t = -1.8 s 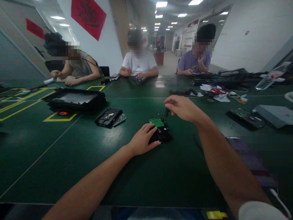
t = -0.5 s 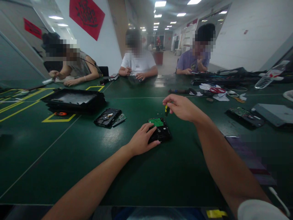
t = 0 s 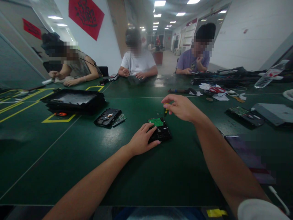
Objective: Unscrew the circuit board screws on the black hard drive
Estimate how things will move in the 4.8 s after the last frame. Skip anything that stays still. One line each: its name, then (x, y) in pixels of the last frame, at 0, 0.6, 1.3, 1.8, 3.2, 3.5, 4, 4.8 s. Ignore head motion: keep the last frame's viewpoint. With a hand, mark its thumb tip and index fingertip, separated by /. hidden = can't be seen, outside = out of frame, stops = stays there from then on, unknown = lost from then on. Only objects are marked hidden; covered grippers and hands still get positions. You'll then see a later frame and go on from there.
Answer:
right hand: (164, 106)/(162, 105) (162, 107)/(165, 107) (164, 106)/(160, 107) (162, 108)/(169, 109) (163, 108)/(165, 109) (163, 109)/(164, 110) (164, 106)/(165, 108) (165, 110)/(163, 109)

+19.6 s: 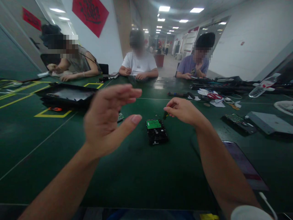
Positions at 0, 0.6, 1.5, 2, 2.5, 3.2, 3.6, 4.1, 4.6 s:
left hand: (143, 119)/(131, 93) (159, 147)/(159, 130) (156, 145)/(158, 131) stops

